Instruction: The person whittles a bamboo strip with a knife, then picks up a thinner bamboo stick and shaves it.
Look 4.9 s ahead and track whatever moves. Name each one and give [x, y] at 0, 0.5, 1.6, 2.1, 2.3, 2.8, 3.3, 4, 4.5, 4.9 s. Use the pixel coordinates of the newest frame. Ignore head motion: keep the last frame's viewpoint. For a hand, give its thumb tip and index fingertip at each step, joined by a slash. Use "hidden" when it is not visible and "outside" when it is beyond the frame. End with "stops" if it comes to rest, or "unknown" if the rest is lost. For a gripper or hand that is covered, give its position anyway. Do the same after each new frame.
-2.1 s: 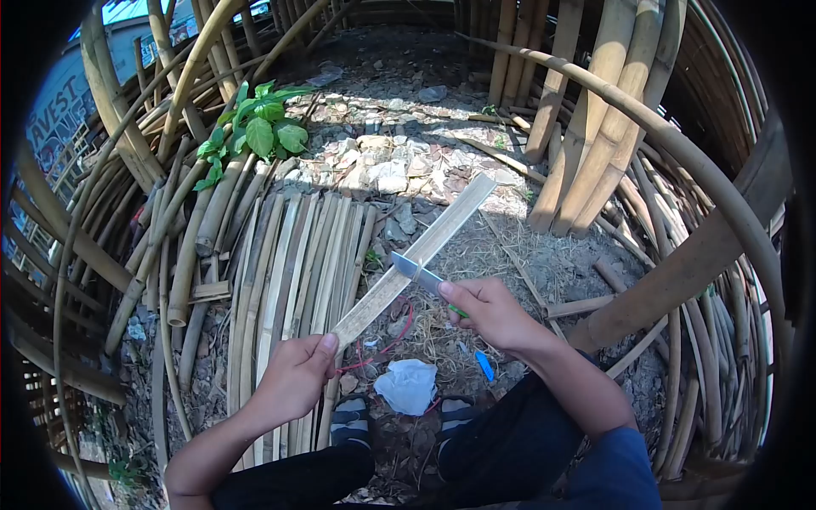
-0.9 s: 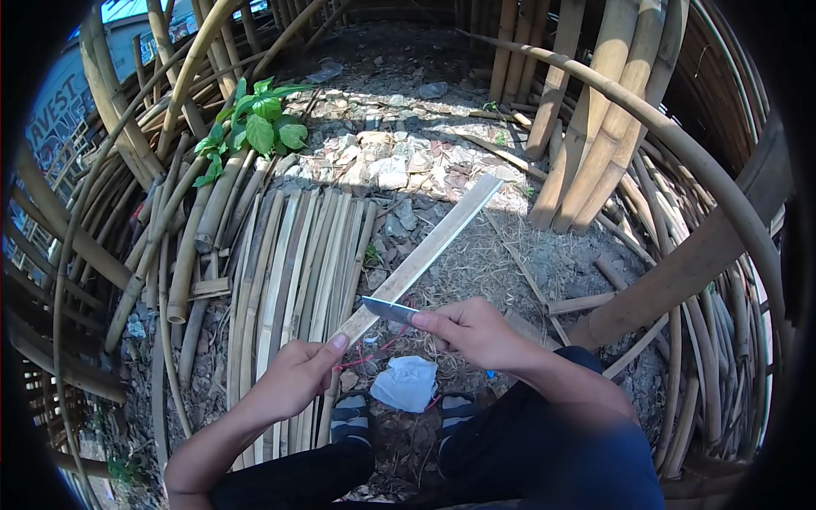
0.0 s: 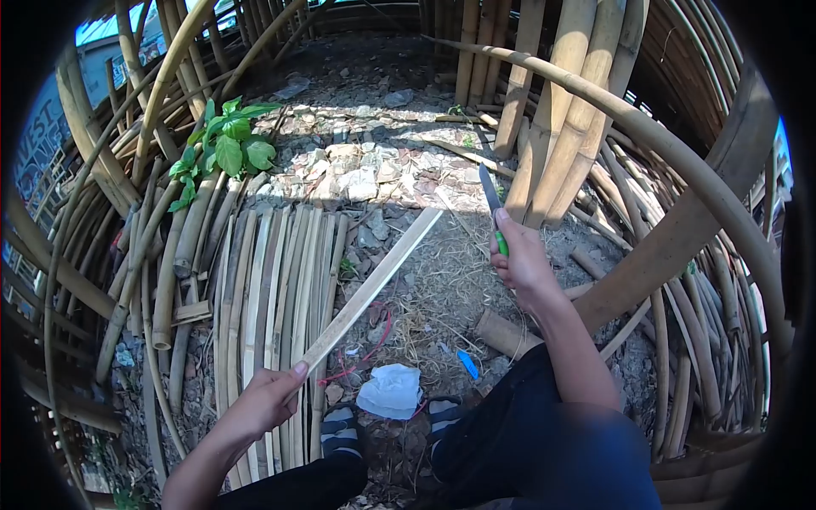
flat bamboo strip: [356, 307] [354, 305] [357, 316] [345, 316] [341, 312] [357, 324] [347, 320] [352, 324] [366, 306] [368, 299]
green-handled knife: [496, 213] [397, 299] [407, 293] [485, 221] [445, 250] [454, 249] [504, 215] [451, 245] [385, 331] [361, 355]
left hand: [303, 362]/[289, 409] [302, 360]/[289, 409] [302, 366]/[283, 416] [296, 365]/[285, 413] [296, 360]/[286, 408] [306, 371]/[290, 417] [292, 369]/[282, 419] [296, 373]/[284, 419] [319, 362]/[318, 400] [332, 359]/[329, 389]
right hand: [502, 210]/[500, 252] [406, 296]/[422, 332] [416, 289]/[428, 322] [484, 223]/[491, 262] [451, 249]/[462, 289] [455, 247]/[476, 289] [509, 210]/[504, 252] [460, 247]/[463, 284] [385, 340]/[403, 370] [367, 356]/[386, 392]

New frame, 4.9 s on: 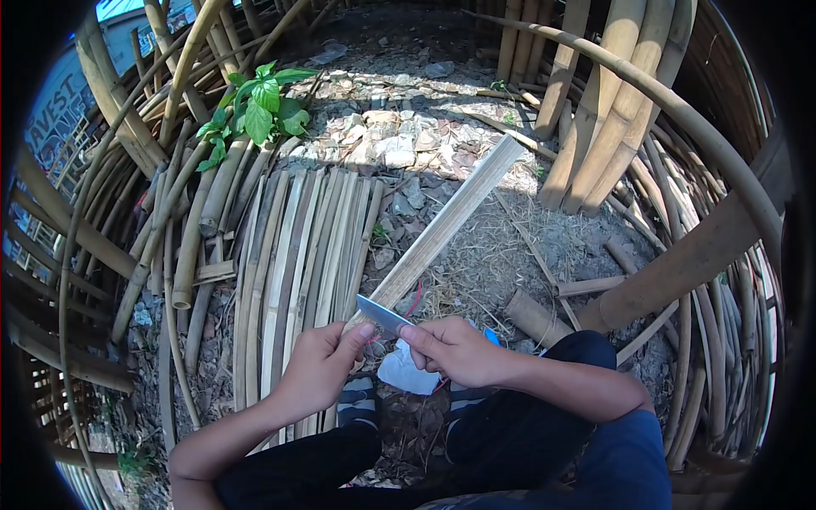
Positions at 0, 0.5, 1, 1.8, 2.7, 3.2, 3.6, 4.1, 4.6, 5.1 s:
flat bamboo strip: [411, 265] [415, 278] [412, 279] [411, 282] [409, 285] [404, 292] [405, 286] [406, 285] [404, 290] [416, 293]
green-handled knife: [398, 325] [405, 318] [416, 296] [397, 328] [409, 316] [463, 260] [430, 295] [439, 287] [479, 249] [575, 191]
left hand: [367, 328]/[359, 360] [372, 329]/[357, 365] [372, 327]/[359, 370] [363, 316]/[359, 369] [357, 320]/[351, 374] [351, 328]/[344, 380] [350, 324]/[342, 379] [348, 325]/[341, 380] [344, 329]/[335, 386] [340, 344]/[328, 400]
right hand: [406, 327]/[421, 367] [411, 315]/[432, 360] [421, 297]/[440, 341] [406, 327]/[423, 363] [419, 319]/[437, 356] [470, 262]/[477, 305] [439, 292]/[454, 334] [448, 286]/[461, 322] [488, 247]/[495, 285] [576, 197]/[565, 232]

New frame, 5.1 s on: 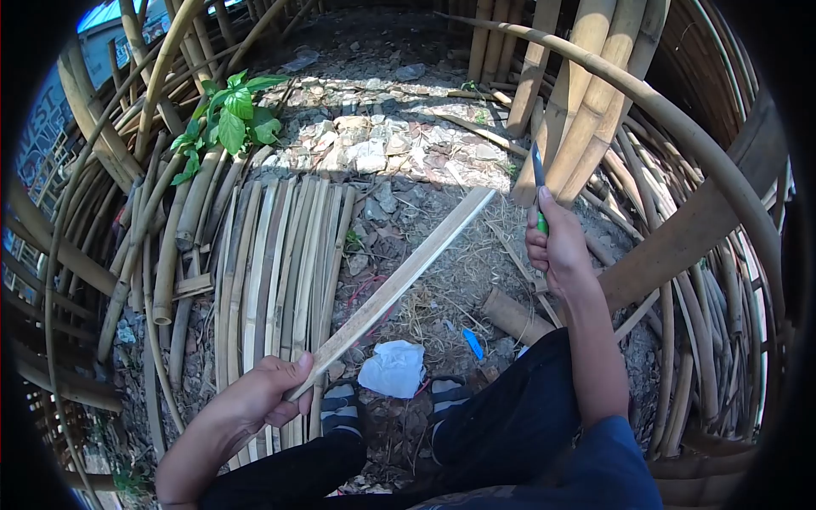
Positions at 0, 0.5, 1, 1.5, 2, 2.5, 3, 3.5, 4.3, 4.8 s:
flat bamboo strip: [381, 298] [377, 282] [382, 289] [375, 291] [373, 287] [378, 289] [379, 289] [374, 299] [377, 292] [363, 279]
green-handled knife: [541, 187] [394, 305] [376, 327] [400, 292] [410, 283] [501, 205] [442, 259] [517, 194] [463, 237] [489, 224]
left hand: [309, 352]/[302, 408] [326, 352]/[342, 366] [333, 353]/[338, 371] [327, 352]/[327, 373] [326, 353]/[323, 376] [322, 361]/[317, 378] [329, 360]/[320, 376] [319, 367]/[310, 386] [320, 365]/[308, 386] [308, 357]/[294, 365]
right hand: [541, 193]/[532, 229] [402, 307]/[428, 352] [386, 325]/[412, 364] [406, 292]/[428, 336] [417, 276]/[437, 320] [506, 200]/[511, 244] [449, 257]/[468, 306] [520, 193]/[523, 235] [469, 236]/[487, 282] [498, 227]/[489, 280]

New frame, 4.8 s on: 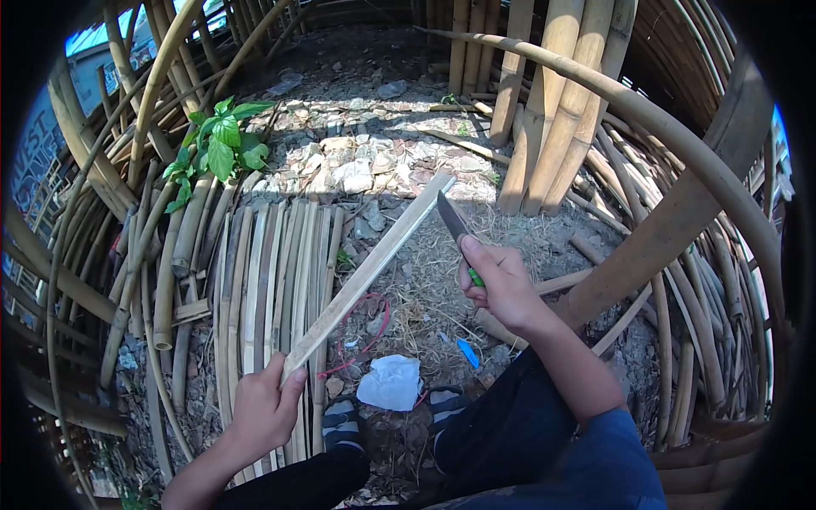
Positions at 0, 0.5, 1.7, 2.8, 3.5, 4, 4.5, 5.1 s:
flat bamboo strip: [348, 296] [358, 285] [364, 301] [350, 292] [351, 300] [349, 301] [360, 297] [357, 294]
green-handled knife: [460, 236] [357, 344] [347, 341] [374, 304] [391, 278] [394, 277] [364, 318] [373, 308]
left hand: [300, 371]/[289, 380] [344, 361]/[324, 358] [333, 352]/[324, 346] [317, 348]/[305, 352] [317, 358]/[304, 364] stops
right hand: [469, 238]/[465, 289] [361, 349]/[379, 373] [351, 340]/[375, 376] [376, 304]/[395, 342] [394, 283]/[411, 322] [398, 274]/[415, 316] [368, 317]/[391, 355] [379, 304]/[400, 339]

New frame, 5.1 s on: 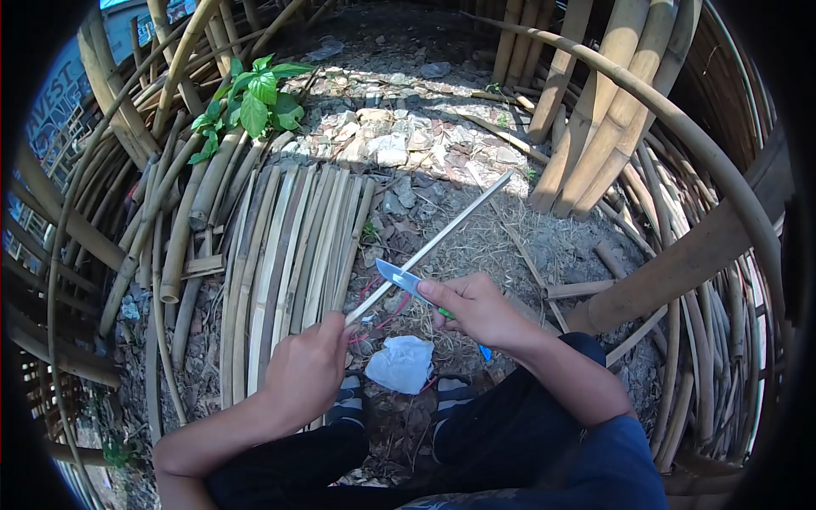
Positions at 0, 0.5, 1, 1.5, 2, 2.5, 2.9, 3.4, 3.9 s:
flat bamboo strip: [402, 269] [389, 265] [393, 277] [391, 282] [397, 284] [398, 288] stops
green-handled knife: [416, 286] [429, 273] [401, 300] [439, 260] [421, 279] [437, 274] [439, 265] [437, 271] [449, 265]
left hand: [349, 332]/[334, 339] [338, 332]/[324, 338] [347, 335]/[330, 349] [343, 335]/[326, 355] [348, 335]/[336, 360] [345, 341]/[334, 364] [345, 342]/[333, 367] [343, 343]/[330, 367] [342, 350]/[330, 372]
right hand: [424, 283]/[437, 323] [440, 268]/[446, 316] [410, 296]/[426, 339] [446, 256]/[457, 306] [424, 280]/[439, 323] [443, 270]/[456, 317] [446, 261]/[461, 307] [441, 269]/[458, 316] [453, 260]/[473, 309]

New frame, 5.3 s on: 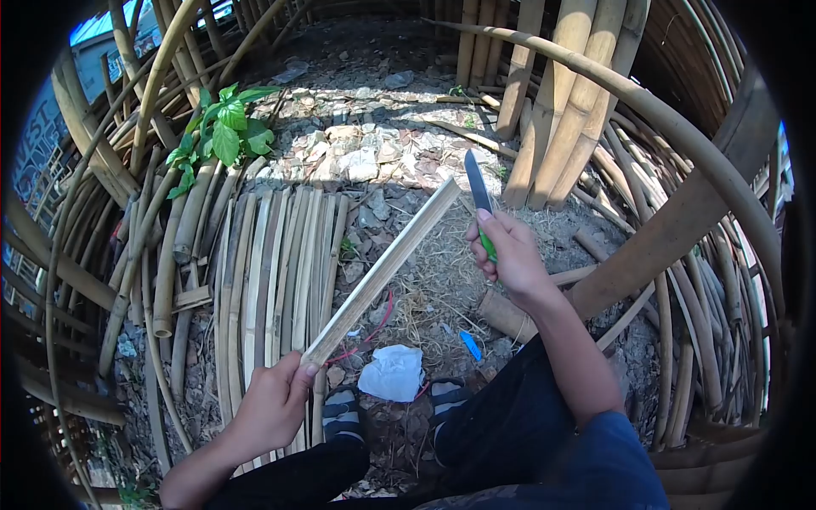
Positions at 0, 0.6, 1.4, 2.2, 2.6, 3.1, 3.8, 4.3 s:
flat bamboo strip: [362, 296] [366, 295] [366, 297] [361, 289] [366, 295] [361, 303] [368, 298] [347, 282]
green-handled knife: [482, 208] [424, 253] [430, 245] [451, 221] [440, 229] [456, 216] [437, 238] [500, 200]
left hand: [311, 365]/[303, 388] [317, 364]/[310, 385] [317, 368]/[304, 382] [314, 366]/[304, 380] [316, 368]/[306, 382] [313, 369]/[302, 387] [317, 367]/[304, 377] [295, 360]/[285, 372]
right hand: [483, 208]/[473, 238] [428, 250]/[442, 291] [440, 238]/[455, 281] [457, 225]/[464, 269] [443, 234]/[459, 274] [460, 218]/[479, 258] [444, 241]/[463, 284] [504, 199]/[510, 247]

